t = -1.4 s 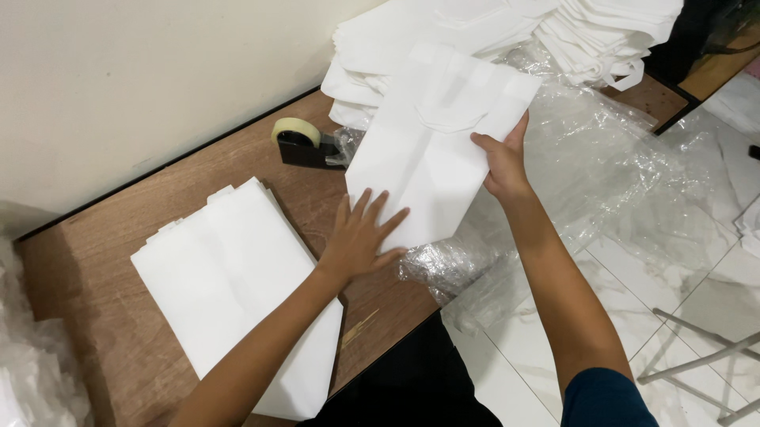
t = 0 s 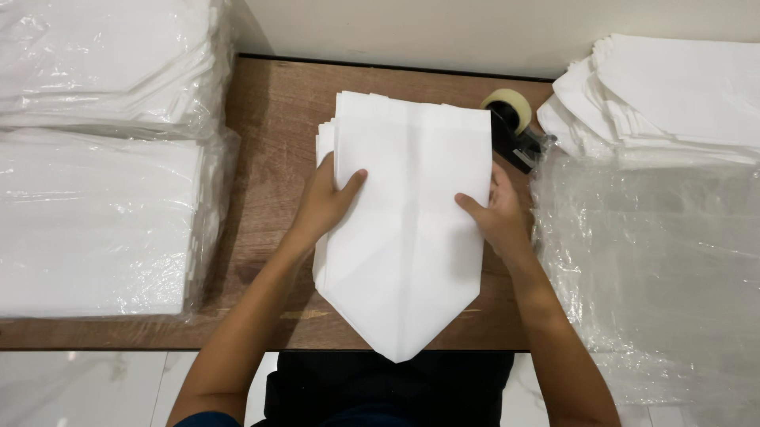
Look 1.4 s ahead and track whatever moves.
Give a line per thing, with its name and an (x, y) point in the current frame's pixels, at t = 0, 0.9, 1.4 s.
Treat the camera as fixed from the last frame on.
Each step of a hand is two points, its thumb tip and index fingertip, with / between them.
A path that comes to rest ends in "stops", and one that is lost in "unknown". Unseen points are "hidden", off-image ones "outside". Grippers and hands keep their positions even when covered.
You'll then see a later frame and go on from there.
folded white fabric bags: (407, 219) (385, 223) (385, 223)
left hand: (366, 169)/(350, 154) (388, 224)/(388, 196) (391, 225)/(374, 184)
right hand: (458, 196)/(483, 158) (402, 219)/(405, 188) (375, 165)/(378, 139)

